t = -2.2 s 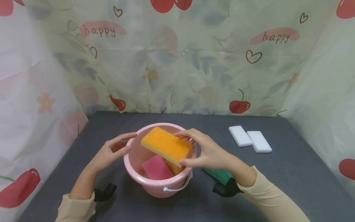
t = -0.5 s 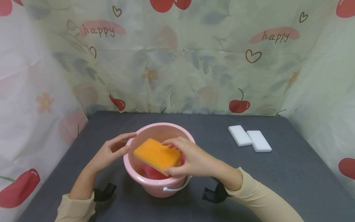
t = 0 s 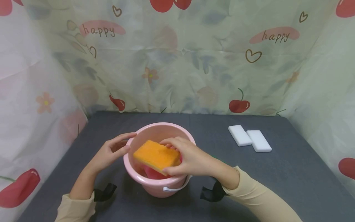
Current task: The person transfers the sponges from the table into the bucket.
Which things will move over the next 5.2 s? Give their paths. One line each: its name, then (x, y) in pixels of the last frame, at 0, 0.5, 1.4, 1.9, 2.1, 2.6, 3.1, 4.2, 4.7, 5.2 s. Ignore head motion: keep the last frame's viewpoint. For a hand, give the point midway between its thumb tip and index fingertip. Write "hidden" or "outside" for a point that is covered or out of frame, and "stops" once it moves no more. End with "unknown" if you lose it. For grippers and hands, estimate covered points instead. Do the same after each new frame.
orange sponge: (156, 157) (156, 167) stops
green scouring sponge: (220, 173) (220, 173) (220, 173) (220, 173) (220, 173) (220, 173) (220, 173) (220, 167) (220, 162) (220, 152)
right hand: (163, 156) (160, 160) (178, 148) (205, 135) (208, 137) (211, 152) (212, 160) (213, 160) (214, 156) (215, 147)

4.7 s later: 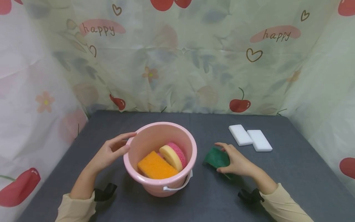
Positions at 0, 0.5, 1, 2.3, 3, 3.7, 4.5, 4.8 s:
green scouring sponge: (220, 162) (221, 152) (222, 145) (220, 130) (217, 127) (201, 130) (181, 140) (177, 143)
right hand: (214, 155) (216, 147) (217, 139) (215, 125) (213, 122) (199, 125) (180, 135) (175, 138)

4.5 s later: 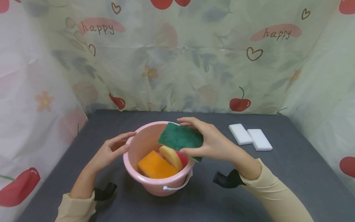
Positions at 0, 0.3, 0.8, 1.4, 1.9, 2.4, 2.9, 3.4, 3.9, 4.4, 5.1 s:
green scouring sponge: (181, 140) (177, 143) (169, 146) (162, 153) (159, 155) (156, 157) (160, 167) stops
right hand: (180, 135) (175, 137) (166, 141) (160, 147) (157, 149) (154, 153) (154, 155) (163, 146) (183, 137) (210, 123) (240, 121)

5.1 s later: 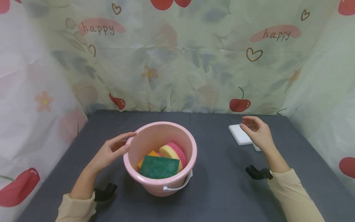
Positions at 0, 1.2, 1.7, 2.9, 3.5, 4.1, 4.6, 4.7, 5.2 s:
white sponge: (257, 147) (259, 139) (260, 138) (249, 124) (236, 120) (225, 117) (215, 117) (213, 117) (196, 126)
right hand: (239, 121) (258, 139) (259, 137) (249, 124) (237, 120) (227, 119) (218, 120) (216, 121) (202, 129)

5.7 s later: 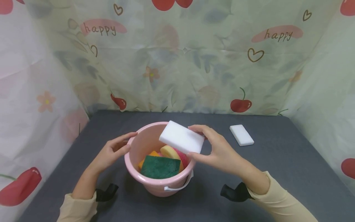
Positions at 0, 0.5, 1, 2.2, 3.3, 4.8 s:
white sponge: (182, 139) (169, 147) (161, 152) (159, 166) stops
right hand: (188, 141) (177, 149) (168, 153) (162, 162) (195, 130) (241, 130)

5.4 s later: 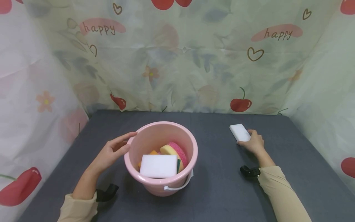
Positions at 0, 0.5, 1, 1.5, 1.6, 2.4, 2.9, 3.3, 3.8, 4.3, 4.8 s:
white sponge: (241, 134) (240, 131) (237, 127) (233, 122) (231, 121) (219, 117) (210, 117) (199, 119) (187, 126) (176, 130) (172, 132)
right hand: (242, 135) (241, 132) (238, 129) (234, 124) (233, 124) (222, 121) (214, 123) (207, 125) (195, 130) (186, 134) (181, 136)

